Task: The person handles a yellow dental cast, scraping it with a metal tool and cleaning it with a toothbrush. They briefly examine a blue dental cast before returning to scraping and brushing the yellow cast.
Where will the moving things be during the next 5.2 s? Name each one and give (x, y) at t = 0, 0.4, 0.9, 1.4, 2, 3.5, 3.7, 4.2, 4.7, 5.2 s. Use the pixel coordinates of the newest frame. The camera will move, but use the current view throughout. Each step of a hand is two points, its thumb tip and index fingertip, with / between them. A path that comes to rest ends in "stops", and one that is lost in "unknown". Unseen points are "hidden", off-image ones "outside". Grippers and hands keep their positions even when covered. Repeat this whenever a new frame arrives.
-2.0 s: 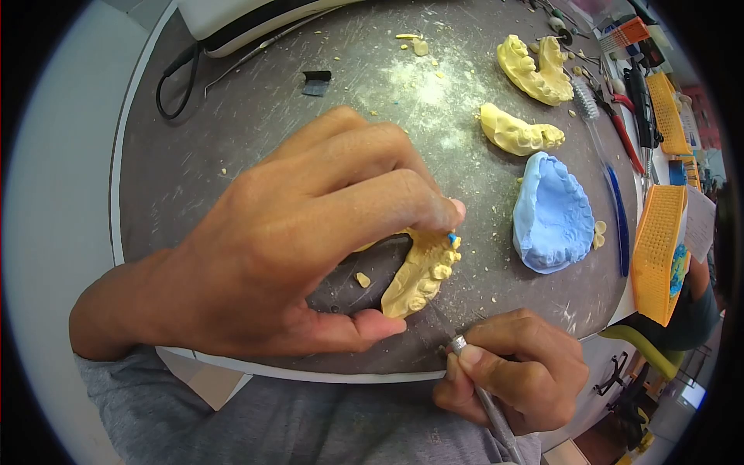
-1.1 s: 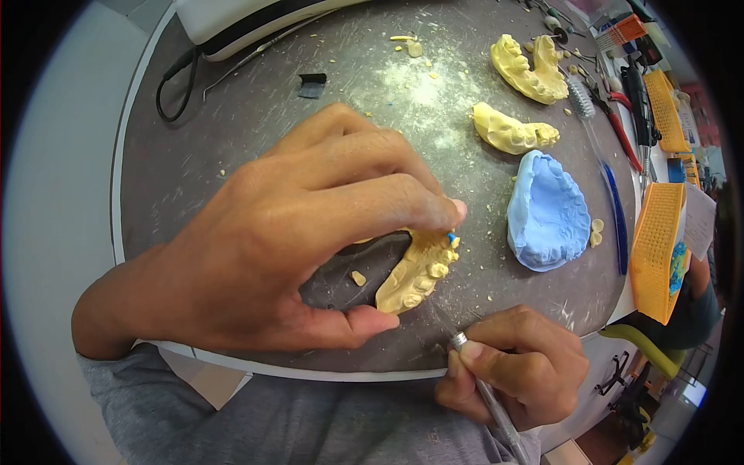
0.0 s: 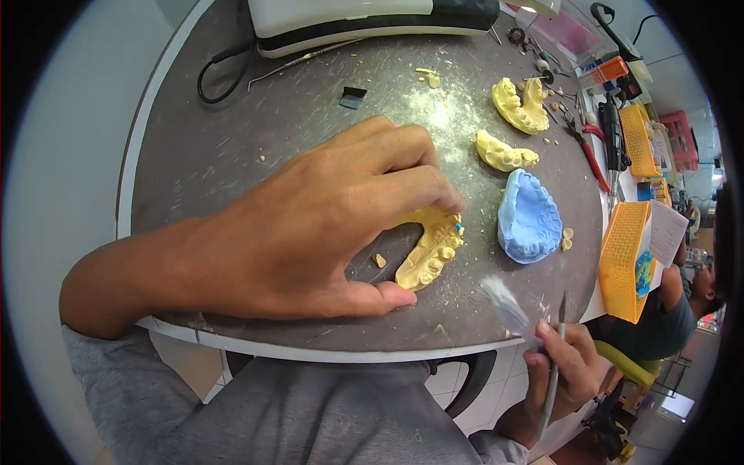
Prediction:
yellow horseshoe dental cast with blue spot: (435, 241) (425, 258) (434, 238) (437, 245) (419, 242) (441, 284) (443, 292) stops
metal scalpel: (555, 366) (532, 358) (530, 366) (600, 249) (466, 314) (514, 366) (505, 372) (498, 375) stops
blue and clear toothbrush: (534, 338) (502, 309) (498, 315) (591, 187) (580, 194) stops
left hand: (394, 287)/(464, 210) (392, 287)/(467, 217) (393, 290)/(464, 213) (383, 293)/(479, 212) (389, 242)/(457, 217) (437, 342)/(464, 241) (428, 350)/(467, 246) (426, 362)/(473, 253) (423, 360)/(471, 255) (418, 351)/(470, 249)
right hand: (509, 352)/(539, 323) (482, 324)/(516, 282) (497, 339)/(522, 300) (590, 208)/(604, 188) (400, 306)/(450, 286) (460, 330)/(503, 322) (461, 339)/(498, 334) (443, 343)/(477, 332) (443, 351)/(475, 334) (437, 349)/(479, 330)

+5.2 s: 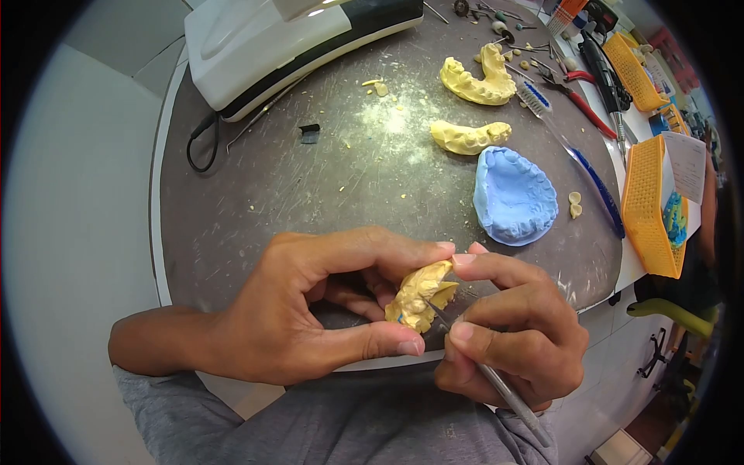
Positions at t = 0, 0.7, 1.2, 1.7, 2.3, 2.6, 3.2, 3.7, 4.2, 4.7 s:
yellow horseshoe dental cast with blue spot: (418, 299) (416, 294) (418, 285) (419, 279) (422, 283) (421, 293) (411, 296) (414, 301) (418, 306) (419, 309)
metal scalpel: (485, 371) (488, 367) (627, 286) (635, 300) (634, 339) (569, 360) (656, 244) (501, 351) (516, 354) (496, 364)
blue and clear toothbrush: (573, 151) (573, 151) (573, 151) (582, 241) (605, 273) (498, 299) (551, 138) stops
left hand: (405, 355)/(440, 248) (402, 351)/(438, 241) (413, 308)/(434, 213) (409, 316)/(431, 220) (409, 322)/(435, 230) (405, 316)/(433, 215) (406, 341)/(442, 226) (409, 355)/(427, 241) (411, 362)/(436, 241) (411, 364)/(441, 248)
right hand: (427, 352)/(449, 331) (427, 350)/(451, 326) (654, 207)/(645, 165) (605, 246)/(604, 214) (611, 285)/(616, 251) (531, 314)/(516, 285) (678, 245)/(654, 147) (441, 337)/(463, 310) (450, 332)/(482, 311) (438, 344)/(471, 318)

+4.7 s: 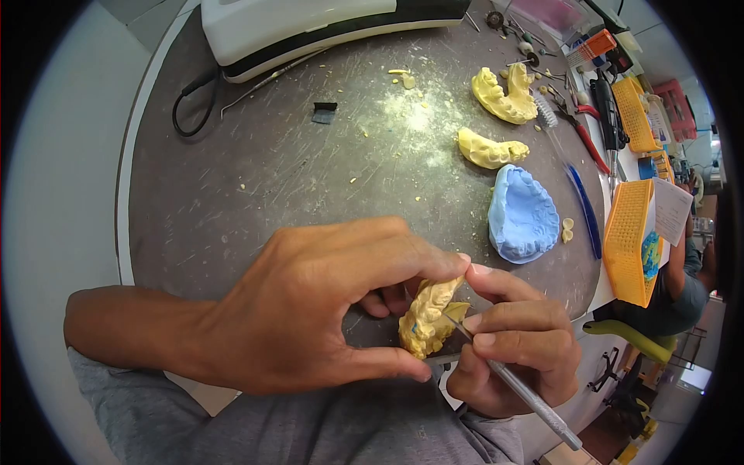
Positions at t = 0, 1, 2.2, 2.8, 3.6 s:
metal scalpel: (508, 377) (513, 391) (505, 393) (507, 388) (513, 382)
right hand: (449, 356)/(487, 332) (452, 364)/(469, 343) (444, 366)/(464, 344) stops

